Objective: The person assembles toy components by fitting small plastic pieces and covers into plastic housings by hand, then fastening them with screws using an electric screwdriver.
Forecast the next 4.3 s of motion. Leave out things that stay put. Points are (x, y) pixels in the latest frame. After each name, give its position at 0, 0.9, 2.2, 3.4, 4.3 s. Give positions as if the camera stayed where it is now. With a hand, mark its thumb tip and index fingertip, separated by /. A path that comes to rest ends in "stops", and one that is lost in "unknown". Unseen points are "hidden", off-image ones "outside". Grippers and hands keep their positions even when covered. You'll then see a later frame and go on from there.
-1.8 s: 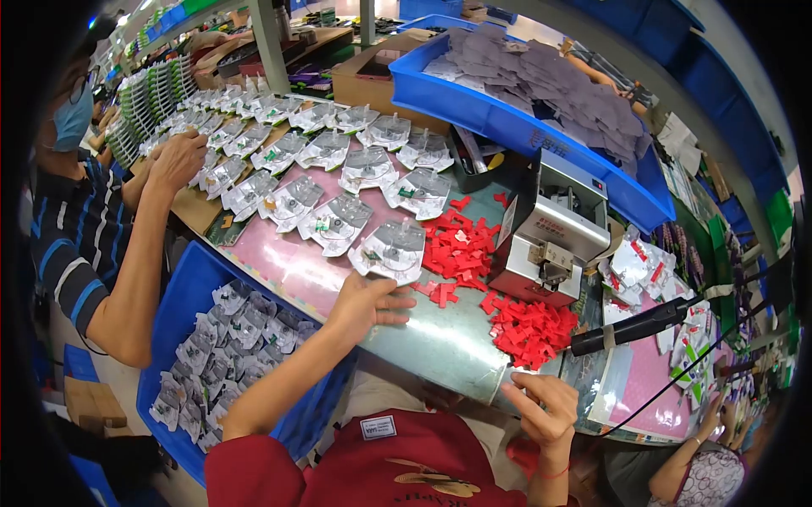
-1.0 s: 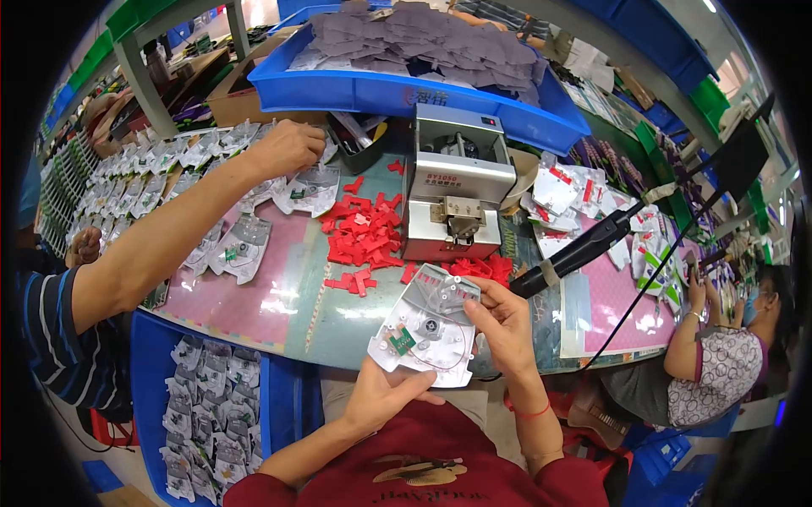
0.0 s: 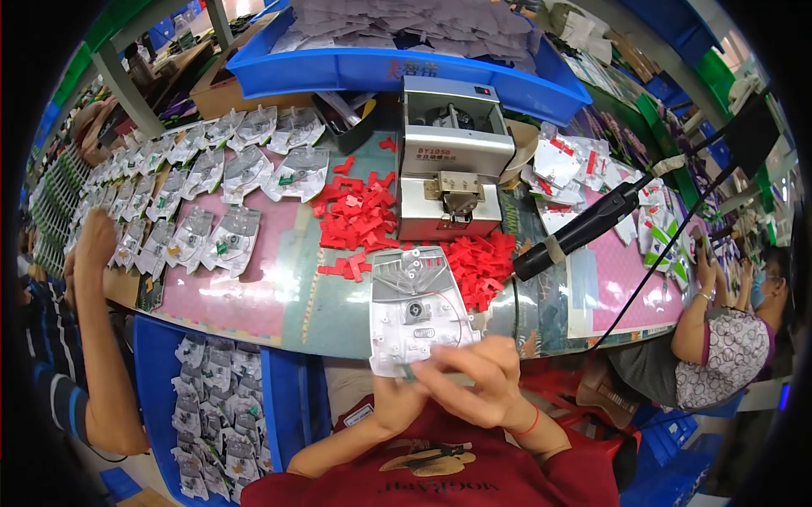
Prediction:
white plastic toy housing: (417, 312) (380, 302) (395, 298) (398, 317) (340, 351)
red L-shaped plastic piece: hidden hidden (483, 323) (416, 320) (349, 367)
left hand: (434, 364)/(423, 335) (386, 336)/(386, 310) (410, 331)/(395, 297) (419, 355)/(421, 336) (335, 371)/(321, 336)
right hand: (425, 381)/(428, 366) (438, 386)/(436, 374) (494, 339)/(493, 330) (439, 355)/(430, 330) (384, 362)/(372, 349)

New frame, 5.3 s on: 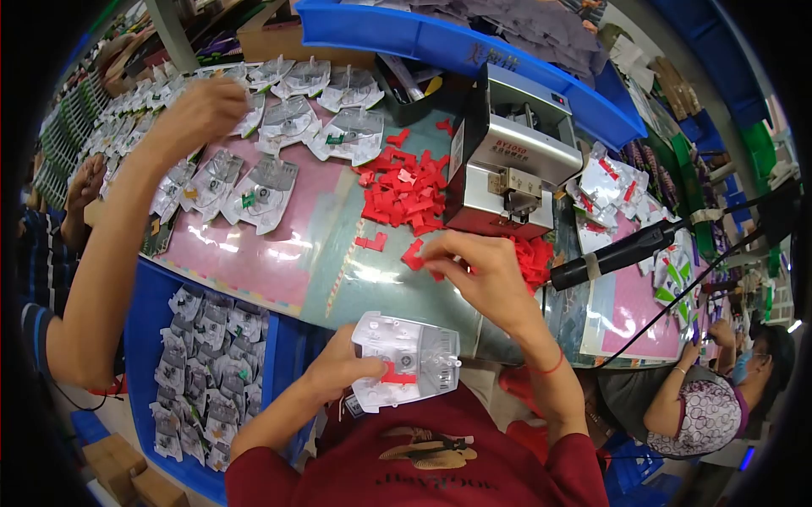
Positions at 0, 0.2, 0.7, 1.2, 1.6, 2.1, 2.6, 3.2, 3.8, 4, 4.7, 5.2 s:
white plastic toy housing: (406, 361) (432, 368) (454, 381) (455, 368) (442, 323) (429, 304) (422, 300) (443, 337) (460, 397) (453, 398) (451, 389) (458, 341)
red L-shaped plastic piece: (397, 376) (421, 385) (443, 396) (443, 385) (434, 339) (421, 320) (413, 316) (431, 352) (450, 415) (444, 414) (441, 406) (459, 360)
red L-shaped plastic piece: (415, 257) (438, 341) (457, 367) (453, 359) (434, 304) (420, 287) (413, 284) (432, 318) (455, 384) (449, 385) (445, 376) (455, 324)
white plastic cover plate: hidden hidden hidden hidden hidden hidden hidden (549, 34) (366, 260) (365, 269) (409, 260) (523, 333)
white plastic cover plate: hidden hidden hidden hidden hidden hidden hidden (529, 10) (340, 242) stops
left hand: (385, 369)/(403, 339) (412, 374)/(435, 344) (435, 388)/(452, 362) (431, 372)/(447, 348) (421, 327)/(431, 295) (405, 304)/(416, 277) (397, 305)/(407, 271) (418, 337)/(432, 307) (442, 401)/(464, 371) (437, 402)/(460, 369) (432, 393)/(450, 358) (445, 348)/(459, 318)
right hand: (433, 267)/(432, 256) (450, 333)/(450, 328) (453, 360)/(453, 355) (454, 344)/(454, 340) (490, 240)/(463, 213) (534, 53)/(527, 39) (530, 50)/(529, 42) (561, 11)/outside (363, 224)/(340, 202) (378, 249)/(349, 242) (444, 260)/(440, 254) (549, 313)/(552, 308)

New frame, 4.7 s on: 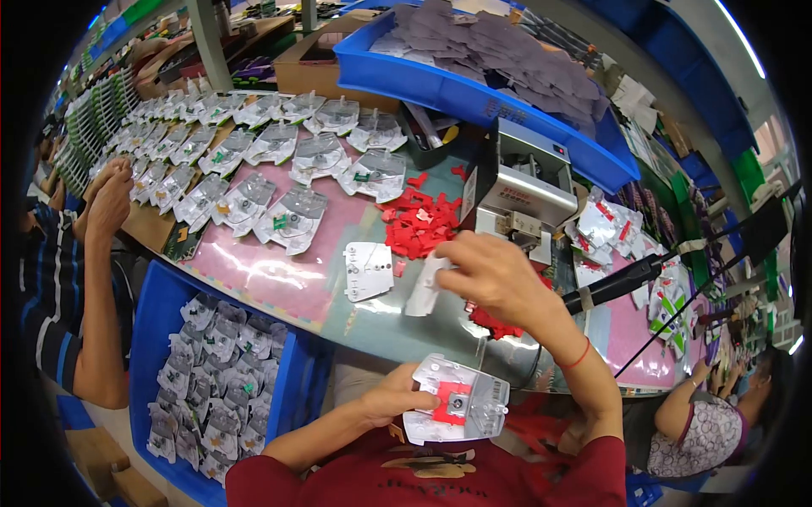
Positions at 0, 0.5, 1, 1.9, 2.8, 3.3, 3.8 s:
white plastic toy housing: (457, 402) (465, 358) (479, 363) (495, 359) (494, 363) (486, 364) (481, 353)
red L-shaped plastic piece: (447, 417) (465, 374) (476, 376) (496, 374) (494, 379) (484, 378) (477, 365)
red L-shaped plastic piece: (452, 389) (462, 343) (476, 349) (493, 344) (494, 348) (482, 351) (475, 344)
white plastic cover plate: (428, 284) (522, 351) (513, 358) (530, 360) (524, 361) (510, 360) (502, 348)
left hand: (440, 404)/(457, 375) (454, 363)/(466, 339) (472, 366)/(483, 342) (490, 360)/(504, 337) (488, 365)/(500, 347) (478, 366)/(490, 336) (478, 361)/(488, 327)
right hand: (457, 285)/(454, 280) (545, 335)/(547, 330) (548, 341)/(540, 339) (547, 360)/(548, 349) (543, 367)/(541, 356) (511, 395)/(515, 328) (488, 383)/(508, 318)

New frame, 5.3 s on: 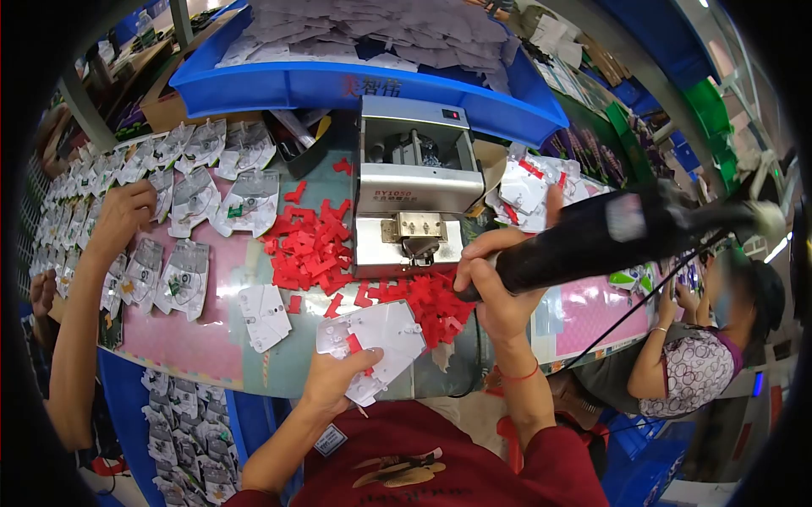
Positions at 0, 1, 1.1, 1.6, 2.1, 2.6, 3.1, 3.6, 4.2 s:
white plastic toy housing: (364, 349) (354, 338) (356, 341) (361, 350) (375, 346) (385, 356) (387, 362) (381, 345) (363, 339)
red L-shaped plastic piece: (354, 342) (344, 331) (347, 334) (352, 337) (364, 337) (377, 346) (382, 354) (371, 339) (353, 329)
white plastic cover plate: (391, 338) (378, 326) (380, 327) (388, 338) (399, 335) (410, 355) (412, 366) (402, 334) (385, 326)
black electric screwdriver: (577, 246) (532, 290) (535, 297) (544, 341) (546, 216) (519, 271) (523, 341) (546, 277) (517, 303)
left hand: (380, 355)/(372, 321) (371, 341)/(361, 314) (373, 344)/(365, 316) (379, 352)/(375, 319) (386, 351)/(387, 318) (397, 362)/(399, 332) (402, 373)/(408, 341) (392, 351)/(394, 318) (377, 340)/(368, 312)
right hand: (478, 256)/(554, 193) (424, 327)/(439, 291) (420, 335)/(460, 269) (438, 390)/(451, 359) (427, 230)/(452, 190) (426, 327)/(492, 198) (418, 394)/(423, 358) (450, 285)/(465, 252) (437, 356)/(492, 242)

